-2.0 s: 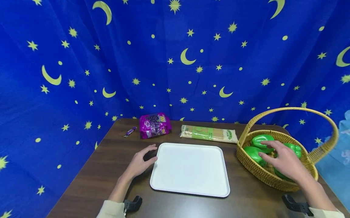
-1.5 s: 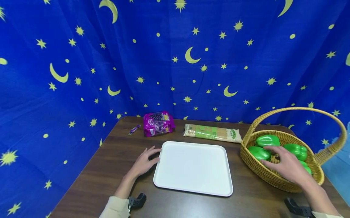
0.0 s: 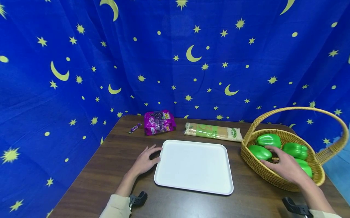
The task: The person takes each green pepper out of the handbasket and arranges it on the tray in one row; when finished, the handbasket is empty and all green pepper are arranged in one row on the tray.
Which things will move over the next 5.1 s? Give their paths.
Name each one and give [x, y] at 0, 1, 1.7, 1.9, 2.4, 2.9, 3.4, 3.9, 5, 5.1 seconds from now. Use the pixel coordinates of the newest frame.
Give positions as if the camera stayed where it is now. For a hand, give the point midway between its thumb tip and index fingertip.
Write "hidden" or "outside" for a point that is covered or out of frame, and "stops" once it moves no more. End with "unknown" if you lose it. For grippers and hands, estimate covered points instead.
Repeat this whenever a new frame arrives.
green bell pepper: [260, 153] [265, 155] [266, 154] [266, 154] [263, 154] [262, 155] [262, 155] [262, 155] [267, 155] [267, 154]

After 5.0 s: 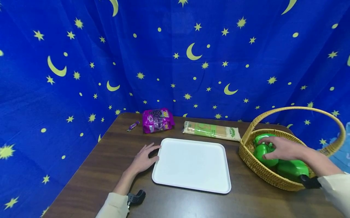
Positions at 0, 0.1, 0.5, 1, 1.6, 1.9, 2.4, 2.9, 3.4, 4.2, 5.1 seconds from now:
green bell pepper: [265, 154] [265, 154] [261, 151] [262, 150] [263, 149] [265, 146] [251, 142] [228, 140] [209, 143] [204, 146] [188, 140]
right hand: [258, 151] [258, 150] [256, 148] [257, 147] [260, 144] [262, 140] [248, 137] [225, 136] [206, 141] [203, 143] [190, 141]

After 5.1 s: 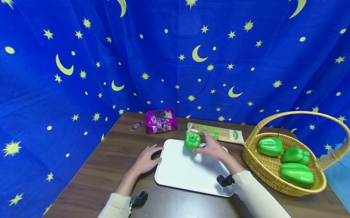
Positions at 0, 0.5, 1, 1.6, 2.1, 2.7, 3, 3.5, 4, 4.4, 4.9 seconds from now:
green bell pepper: [192, 141] [182, 140] [176, 138] [171, 137] stops
right hand: [194, 142] [183, 140] [177, 137] [173, 137] [177, 135] [197, 135] [208, 135] [227, 137] [257, 138] [269, 133] [272, 132]

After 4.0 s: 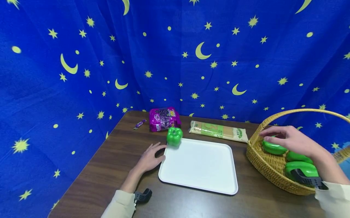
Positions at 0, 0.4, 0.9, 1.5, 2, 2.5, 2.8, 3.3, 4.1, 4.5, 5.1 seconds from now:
right hand: [262, 136] [274, 132] [277, 130] [273, 140] [269, 143] [266, 140] [269, 138] [268, 141] [263, 141] [266, 141] [268, 144]

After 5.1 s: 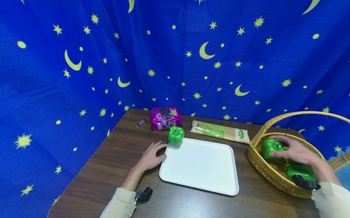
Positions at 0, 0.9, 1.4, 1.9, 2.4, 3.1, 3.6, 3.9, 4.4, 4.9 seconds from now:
green bell pepper: [272, 150] [277, 148] [256, 147] [228, 144] [215, 146] [214, 147] [213, 146] [213, 147] [213, 147] [208, 145]
right hand: [270, 146] [275, 140] [254, 143] [223, 142] [211, 144] [209, 146] [211, 145] [211, 145] [215, 146] [210, 144]

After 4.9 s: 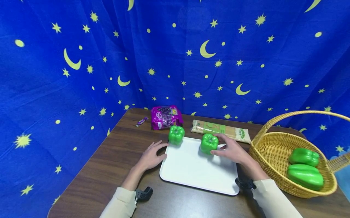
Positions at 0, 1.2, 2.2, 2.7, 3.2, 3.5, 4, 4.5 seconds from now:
green bell pepper: [209, 144] [196, 138] [192, 137] stops
right hand: [211, 144] [198, 138] [195, 134] [199, 134] [211, 137] [226, 141] [247, 144] [266, 144]

